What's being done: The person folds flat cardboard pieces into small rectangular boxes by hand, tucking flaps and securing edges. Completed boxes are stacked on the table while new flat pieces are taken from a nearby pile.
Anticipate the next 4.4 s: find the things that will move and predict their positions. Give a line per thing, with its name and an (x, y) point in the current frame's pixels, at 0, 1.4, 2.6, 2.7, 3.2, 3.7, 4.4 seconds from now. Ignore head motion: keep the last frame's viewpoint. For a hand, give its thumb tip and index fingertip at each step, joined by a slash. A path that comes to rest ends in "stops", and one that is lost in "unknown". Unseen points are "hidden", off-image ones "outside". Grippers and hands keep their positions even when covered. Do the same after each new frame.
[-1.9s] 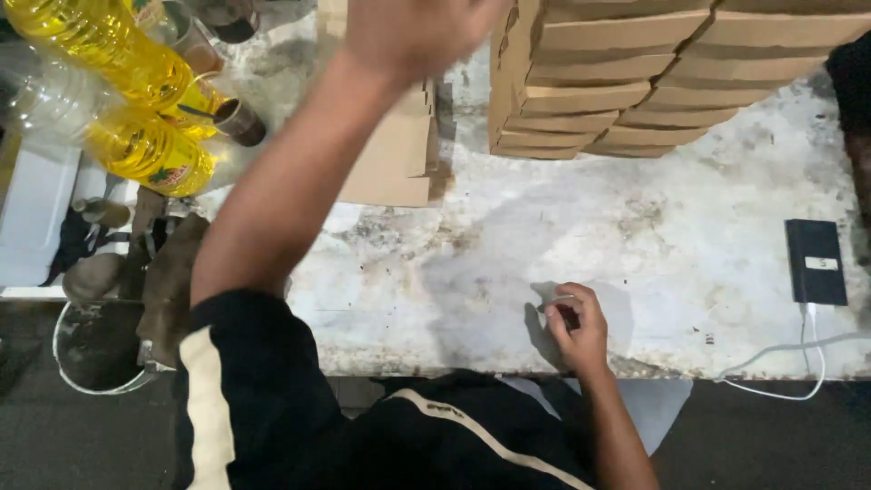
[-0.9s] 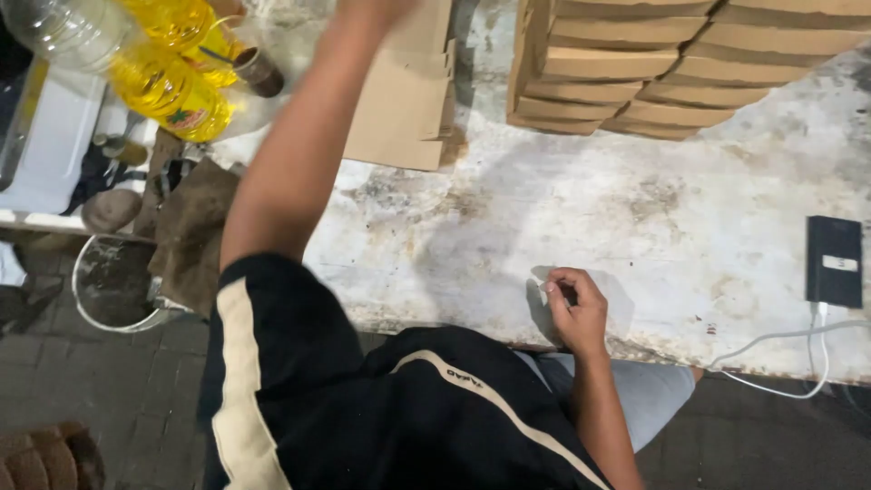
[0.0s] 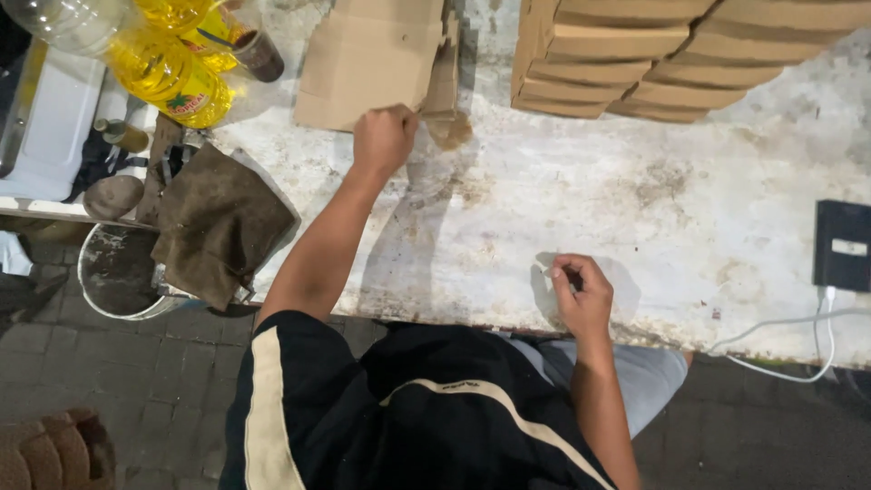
brown cardboard box blank: (370, 57) (519, 245) (646, 197) stops
left hand: (411, 122)/(408, 131) (524, 347)/(516, 342) (584, 276)/(582, 270) (584, 275)/(582, 270) (582, 261)/(583, 261) (582, 275)/(595, 270) (581, 285)/(595, 273)
right hand: (557, 269)/(558, 266) (583, 279)/(576, 251) (600, 303)/(613, 297) (605, 302)/(615, 297) (617, 299)/(631, 290) (598, 294)/(630, 283) (591, 299)/(626, 288)

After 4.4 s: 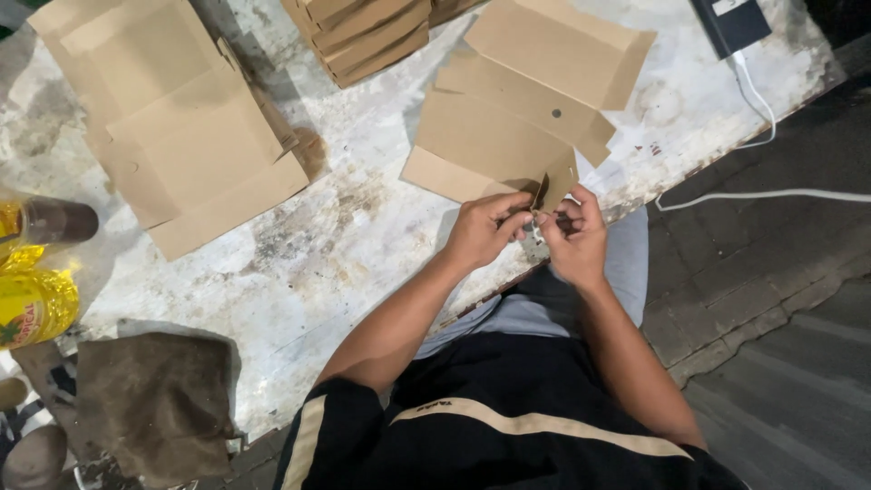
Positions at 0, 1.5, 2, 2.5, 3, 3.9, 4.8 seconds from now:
brown cardboard box blank: (524, 102) (529, 115) (538, 132) (543, 113) (560, 96) (539, 102) (540, 102)
left hand: (526, 215)/(531, 196) (522, 210)/(531, 204) (502, 193)/(486, 175) (501, 190)/(490, 193) (509, 201)/(510, 185) (519, 201)/(509, 184) (520, 204)/(511, 188)
right hand: (544, 217)/(567, 185) (526, 220)/(536, 216) (588, 202)/(600, 198) (572, 214)/(609, 187) (560, 207)/(559, 208) (543, 204)/(542, 195) (530, 206)/(534, 196)

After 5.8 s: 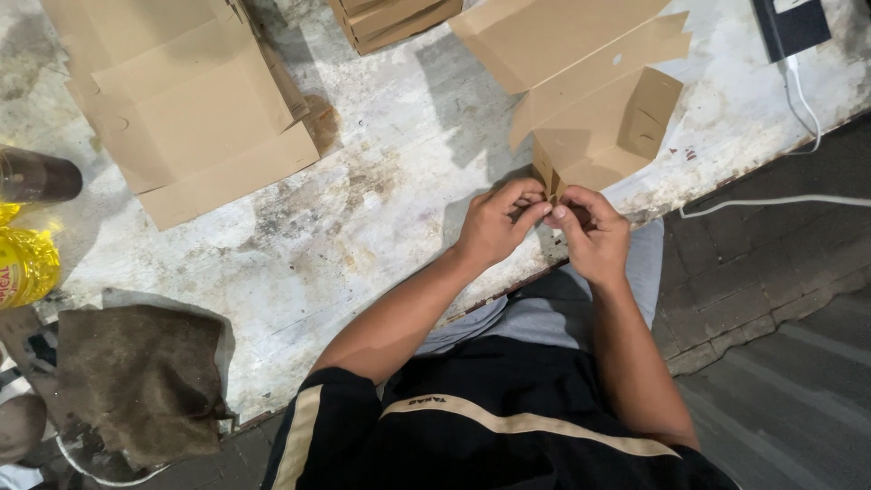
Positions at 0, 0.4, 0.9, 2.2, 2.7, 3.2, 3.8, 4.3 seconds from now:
brown cardboard box blank: (580, 93) (576, 88) (555, 85) (528, 131) (547, 131) (553, 137) (542, 130) (551, 137)
left hand: (545, 201)/(541, 186) (544, 200)/(543, 187) (550, 203)/(524, 199) (606, 129)/(596, 108) (587, 181)/(591, 181) (602, 192)/(607, 184) (572, 180)/(575, 181) (586, 197)/(598, 188)
right hand: (560, 207)/(565, 195) (561, 206)/(557, 193) (543, 226)/(543, 191) (587, 196)/(604, 151) (604, 169)/(601, 175) (604, 175)/(601, 178) (581, 184)/(593, 165) (591, 178)/(603, 161)

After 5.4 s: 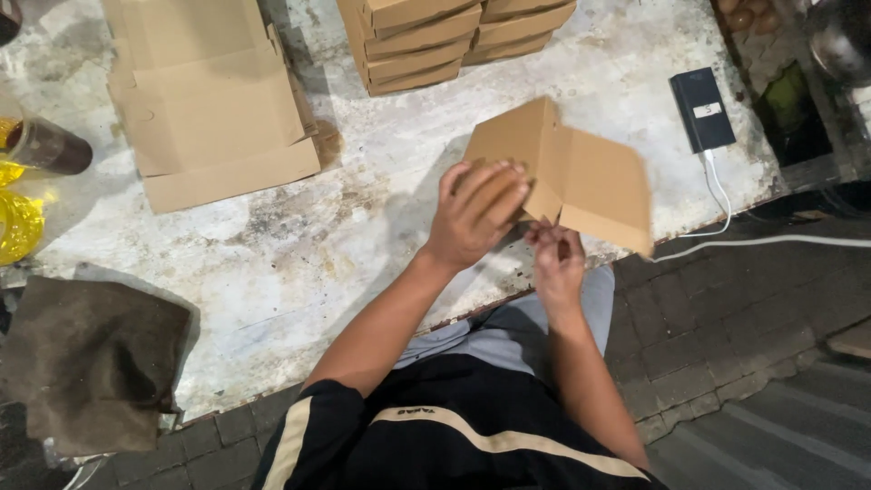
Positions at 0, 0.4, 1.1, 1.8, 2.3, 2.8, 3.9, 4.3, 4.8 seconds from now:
brown cardboard box blank: (551, 170) (555, 181) (565, 221) (557, 228) (558, 223) (561, 212) (504, 180) (539, 213) (517, 234)
left hand: (520, 217)/(525, 186) (505, 223)/(526, 210) (517, 234)/(517, 230) (515, 243)/(516, 239) (522, 247)/(525, 242) (527, 240)/(530, 237) (454, 180)/(455, 163) (483, 190)/(490, 161) (483, 197)/(485, 192)
right hand: (543, 246)/(547, 238) (557, 225)/(561, 227) (529, 232)/(540, 211) (529, 235)/(533, 210) (534, 240)/(534, 214) (538, 237)/(528, 211) (581, 257)/(586, 236) (619, 236)/(588, 209) (559, 233)/(568, 227)

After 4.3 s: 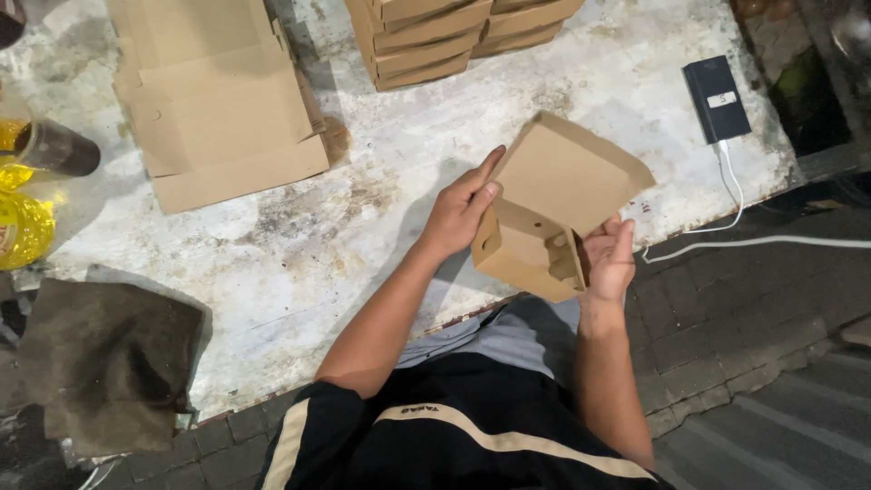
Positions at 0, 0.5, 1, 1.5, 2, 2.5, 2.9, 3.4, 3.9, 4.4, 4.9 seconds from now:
brown cardboard box blank: (551, 207) (529, 228) (511, 181) (499, 179) (499, 181) (489, 188) (484, 186) (489, 188) (520, 205) (532, 223) (561, 235)
left hand: (494, 185)/(501, 155) (494, 192)/(496, 187) (543, 252)/(535, 214) (524, 227)/(532, 225) (533, 231)/(535, 234) (535, 239)/(540, 237) (533, 235)/(536, 228) (533, 239)/(543, 235) (492, 201)/(478, 187) (478, 191)/(481, 173) (528, 241)/(538, 237)
right hand: (633, 229)/(600, 202) (571, 226)/(580, 221) (534, 231)/(577, 223) (535, 236)/(544, 233) (538, 240)/(548, 238) (544, 237)/(554, 237) (541, 241)/(547, 236) (536, 244)/(555, 236) (574, 233)/(583, 223) (583, 235)/(596, 233) (544, 245)/(558, 243)

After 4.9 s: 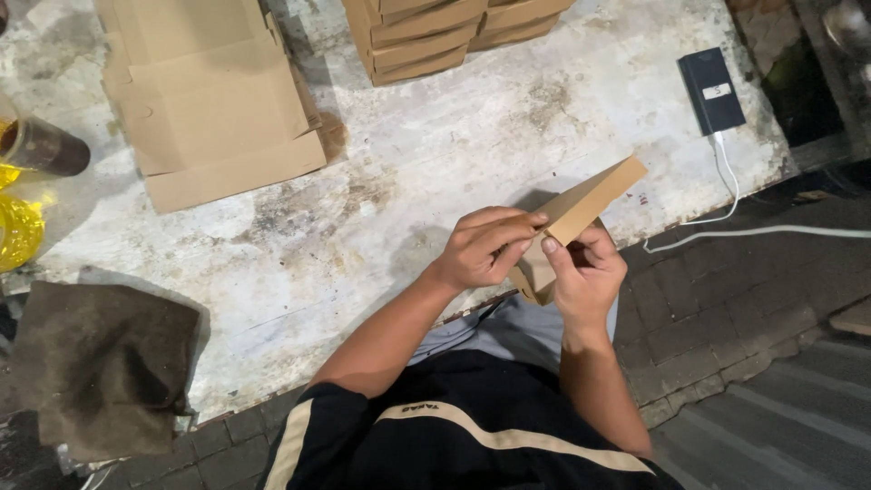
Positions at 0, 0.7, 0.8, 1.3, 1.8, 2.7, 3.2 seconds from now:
brown cardboard box blank: (565, 229) (569, 223) (569, 223) (567, 221) (557, 218) (557, 193) (570, 196)
left hand: (532, 235)/(542, 231) (536, 241)/(536, 230) (537, 240)/(537, 230) (538, 235)/(545, 237) (526, 213)/(532, 203) (517, 208)/(517, 184) (537, 240)/(553, 216)
right hand: (547, 239)/(561, 237) (554, 242)/(555, 238) (553, 240)/(554, 237) (554, 240)/(552, 230) (571, 242)/(587, 216) (569, 250)/(612, 201) (543, 244)/(573, 210)

